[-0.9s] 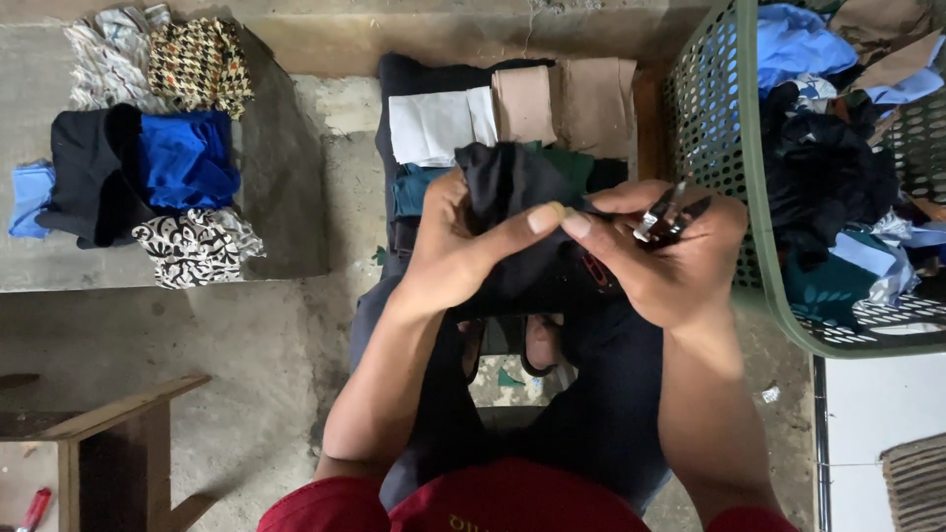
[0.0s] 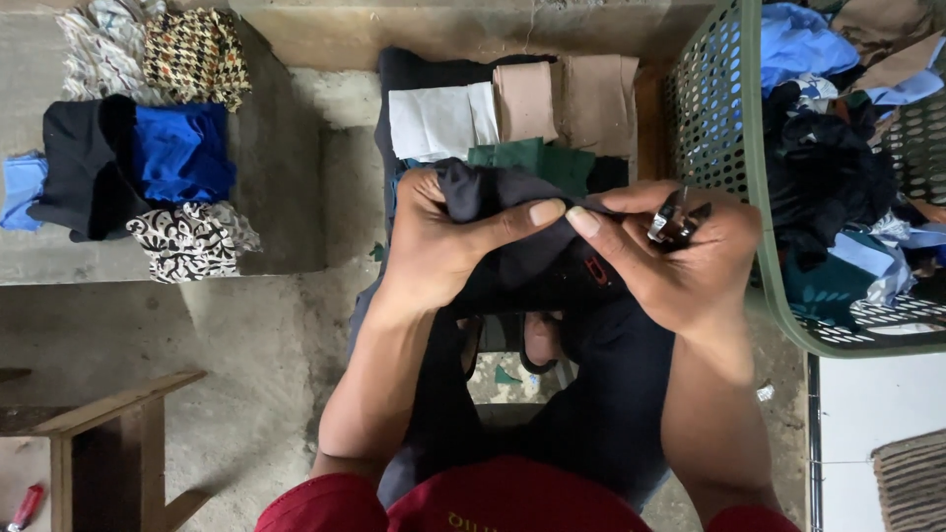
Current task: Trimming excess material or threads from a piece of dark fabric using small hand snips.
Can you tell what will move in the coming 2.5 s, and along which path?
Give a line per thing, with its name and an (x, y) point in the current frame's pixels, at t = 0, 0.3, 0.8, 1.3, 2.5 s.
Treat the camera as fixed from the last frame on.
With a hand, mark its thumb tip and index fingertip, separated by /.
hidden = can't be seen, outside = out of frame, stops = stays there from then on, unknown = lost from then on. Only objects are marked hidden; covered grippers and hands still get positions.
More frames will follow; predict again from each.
dark gray fabric piece: (510, 214) (499, 213) (488, 222) (494, 231) (502, 233)
small metal thread snips: (673, 222) (643, 220) (601, 230) (588, 245) (586, 232)
left hand: (557, 210)/(553, 193) (549, 215)/(544, 191) (539, 227)/(532, 209) (532, 231)/(528, 216) (542, 213)/(535, 209)
right hand: (584, 212)/(600, 203) (657, 238)/(598, 185) (614, 239)/(596, 218) (604, 246)/(574, 229) (599, 241)/(589, 230)

